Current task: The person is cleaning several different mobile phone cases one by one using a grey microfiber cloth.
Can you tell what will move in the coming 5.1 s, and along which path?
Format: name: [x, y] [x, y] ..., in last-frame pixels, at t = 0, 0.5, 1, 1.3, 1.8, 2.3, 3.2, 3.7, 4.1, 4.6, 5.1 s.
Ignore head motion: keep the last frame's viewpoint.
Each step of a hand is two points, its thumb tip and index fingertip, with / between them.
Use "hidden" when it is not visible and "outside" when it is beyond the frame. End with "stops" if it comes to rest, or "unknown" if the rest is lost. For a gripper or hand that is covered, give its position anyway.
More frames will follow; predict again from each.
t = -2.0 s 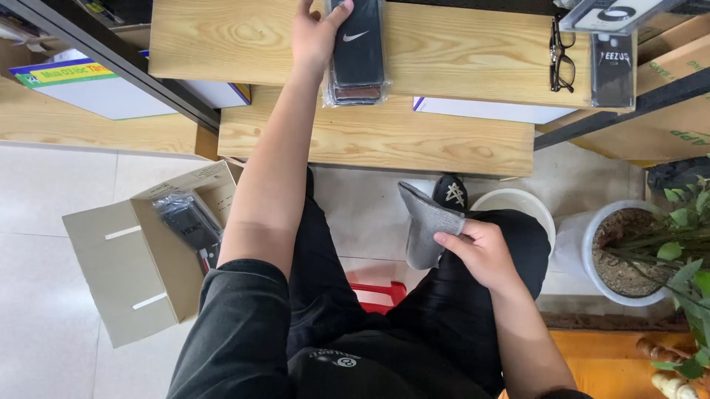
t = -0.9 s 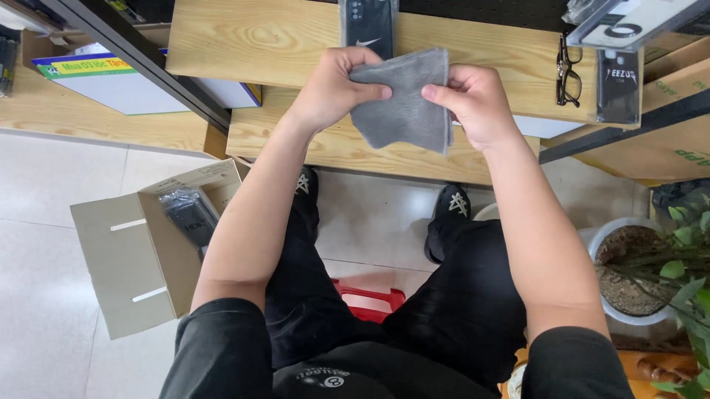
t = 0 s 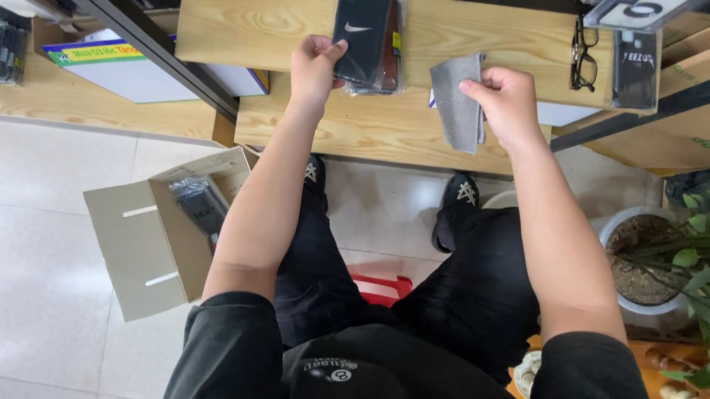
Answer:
grey microfiber cloth: [457, 102] [461, 95] [413, 75] [422, 83] [372, 144] [434, 105] [375, 149] [480, 128] [429, 121] [378, 165] [440, 166]
black Nike phone case in clear plastic sleeve: [362, 31] [370, 43] [406, 163] [401, 163] [362, 88] [395, 122] [364, 93] [401, 130] [416, 139] [353, 96] [388, 102]
left hand: [342, 42]/[334, 49] [363, 73]/[355, 41] [402, 151]/[413, 138] [392, 145]/[419, 125] [331, 84]/[358, 80] [380, 107]/[396, 85] [331, 78]/[357, 54] [390, 114]/[393, 78] [381, 115]/[422, 102] [310, 72]/[332, 44] [392, 126]/[385, 98]
right hand: [463, 86]/[463, 86] [468, 77]/[477, 83] [407, 120]/[417, 113] [387, 132]/[389, 78] [344, 202]/[335, 159] [451, 107]/[435, 66] [352, 201]/[342, 158] [497, 150]/[480, 95] [390, 184]/[391, 119] [368, 221]/[348, 182] [489, 119]/[432, 103]

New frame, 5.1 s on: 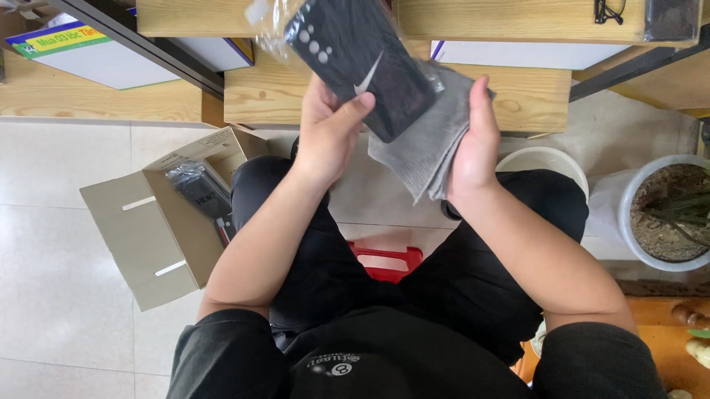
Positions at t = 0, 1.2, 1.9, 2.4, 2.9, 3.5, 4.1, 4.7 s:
grey microfiber cloth: [430, 139] [410, 155] [497, 79] [447, 119] [414, 139] [456, 107] [440, 91] [387, 140]
black Nike phone case in clear plastic sleeve: [362, 67] [371, 95] [376, 71] [363, 77] [344, 75] [323, 68] [390, 111] [334, 77]
left hand: [371, 95]/[359, 62] [400, 105]/[402, 96] [395, 105]/[396, 93] [388, 105]/[392, 96] [377, 96]/[377, 77] [315, 59]/[325, 54] [396, 123]/[402, 94] [297, 59]/[320, 35]
right hand: [485, 77]/[418, 62] [433, 113]/[398, 98] [577, 53]/[512, 25] [498, 91]/[441, 54] [449, 110]/[418, 86] [483, 126]/[471, 67] [431, 128]/[445, 48] [386, 171]/[379, 115]

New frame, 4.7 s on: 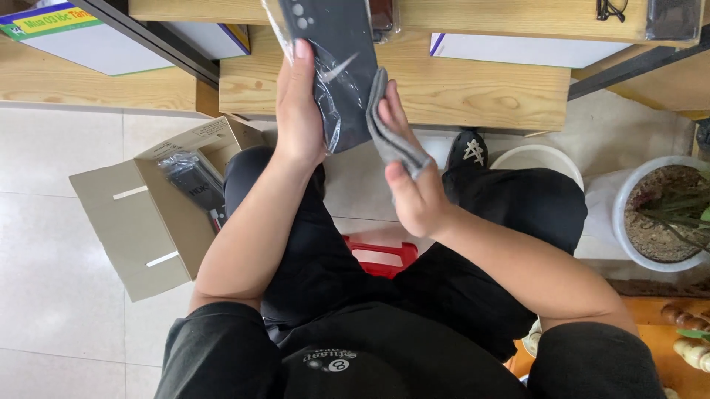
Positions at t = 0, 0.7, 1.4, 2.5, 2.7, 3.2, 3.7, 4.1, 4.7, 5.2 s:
grey microfiber cloth: [390, 131] [477, 72] [461, 65] [444, 46] [466, 56] [372, 139] [462, 45] [423, 99] [407, 108] [346, 170]
black Nike phone case in clear plastic sleeve: [336, 64] [405, 121] [407, 128] [404, 127] [389, 106] [361, 71] [414, 139] [372, 95] [380, 107] [318, 68]
left hand: [299, 44]/[322, 21] [379, 98]/[407, 74] [381, 105]/[411, 78] [411, 130]/[434, 94] [388, 116]/[406, 62] [346, 72]/[362, 24] [405, 122]/[451, 81] [356, 67]/[363, 31] [385, 96]/[354, 41] [302, 48]/[273, 10]
right hand: [388, 162]/[382, 105] [504, 65]/[484, 8] [469, 90]/[469, 19] [452, 55]/outside [517, 45]/[479, 17] [379, 165]/[373, 97] [474, 66]/outside [452, 105]/[413, 48] [418, 121]/[408, 47] [352, 197]/[328, 142]

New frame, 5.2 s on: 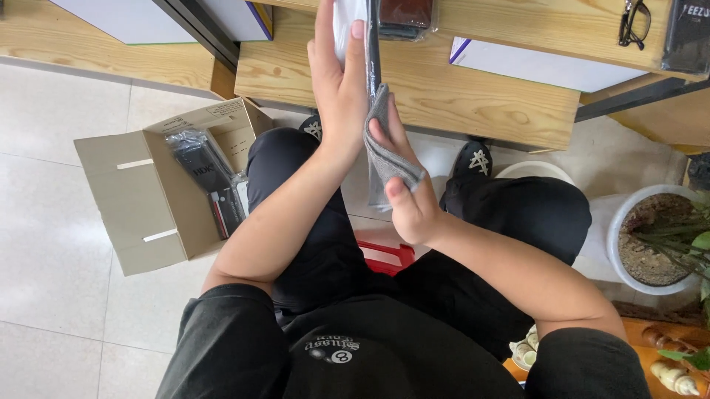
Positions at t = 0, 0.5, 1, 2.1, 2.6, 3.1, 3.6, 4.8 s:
grey microfiber cloth: [386, 153] [480, 76] [384, 155] [385, 158] [415, 148] [440, 112] [473, 64] [504, 81]
black Nike phone case in clear plastic sleeve: [364, 53] [435, 117] [369, 55] [365, 56] [337, 61] [416, 101] [415, 96] [389, 55]
left hand: [354, 31]/outside [442, 103]/[426, 50] [363, 43]/[343, 5] [356, 30]/outside [314, 13]/outside [416, 95]/[408, 41] [410, 92]/[416, 63] [358, 38]/[377, 16]
right hand: [391, 180]/[371, 124] [503, 85]/[481, 20] [386, 190]/[375, 128] [393, 193]/[369, 132] [466, 154]/[434, 134] [451, 140]/[433, 71] [500, 98]/[494, 63] [515, 110]/[480, 19]

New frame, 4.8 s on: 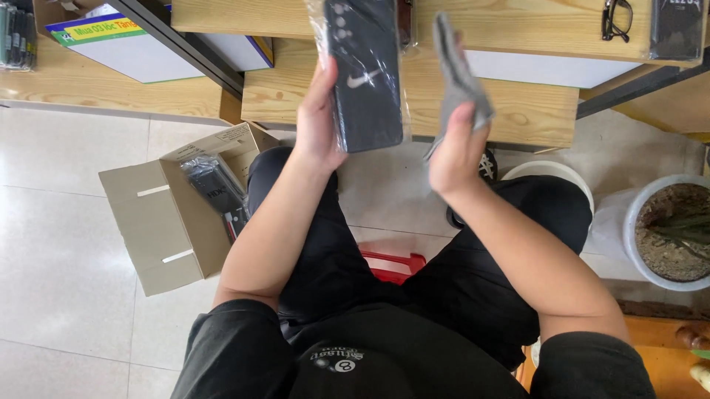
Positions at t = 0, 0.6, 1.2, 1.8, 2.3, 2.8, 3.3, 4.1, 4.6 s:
grey microfiber cloth: [460, 86] [460, 79] [475, 78] [465, 84] [478, 81] [399, 101] [396, 107] [441, 84] [390, 109]
black Nike phone case in clear plastic sleeve: [365, 72] [403, 114] [400, 126] [396, 126] [399, 127] [389, 153] [385, 158] [381, 126] [386, 170]
left hand: [333, 60]/[351, 39] [379, 103]/[396, 66] [392, 117]/[395, 58] [382, 108]/[387, 59] [395, 119]/[402, 56] [409, 137]/[419, 108] [401, 133]/[407, 119] [386, 122]/[390, 55] [403, 140]/[415, 115]
right hand: [471, 112]/[434, 33] [459, 100]/[467, 39] [520, 74]/[510, 63] [516, 73]/[492, 55] [495, 110]/[485, 36] [406, 145]/[391, 78] [408, 149]/[381, 96] [453, 107]/[429, 61] [393, 169]/[364, 115]

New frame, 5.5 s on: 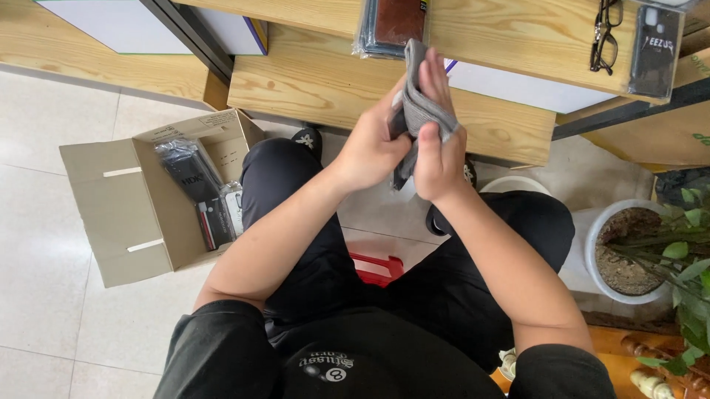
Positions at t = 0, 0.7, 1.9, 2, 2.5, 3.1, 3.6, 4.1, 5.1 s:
grey microfiber cloth: [419, 109] [394, 138] [429, 108] [412, 122] [432, 153] [422, 120] [463, 93] [402, 130] [427, 116]
black Nike phone case in clear plastic sleeve: [399, 150] [406, 111] [399, 142] [417, 101] [398, 120] [409, 129] [418, 137] [417, 93] [402, 150]
left hand: [404, 135]/[424, 65] [418, 128]/[402, 52] [409, 126]/[419, 73] [414, 125]/[416, 67] [388, 121]/[406, 52] [429, 133]/[413, 61] [412, 143]/[433, 78] [416, 127]/[401, 58] [403, 125]/[409, 126]
right hand: [430, 126]/[422, 67] [400, 176]/[374, 124] [424, 144]/[412, 91] [406, 170]/[384, 116] [465, 166]/[483, 155] [406, 165]/[392, 104] [498, 79]/[465, 51] [400, 174]/[378, 121] [429, 162]/[397, 109]

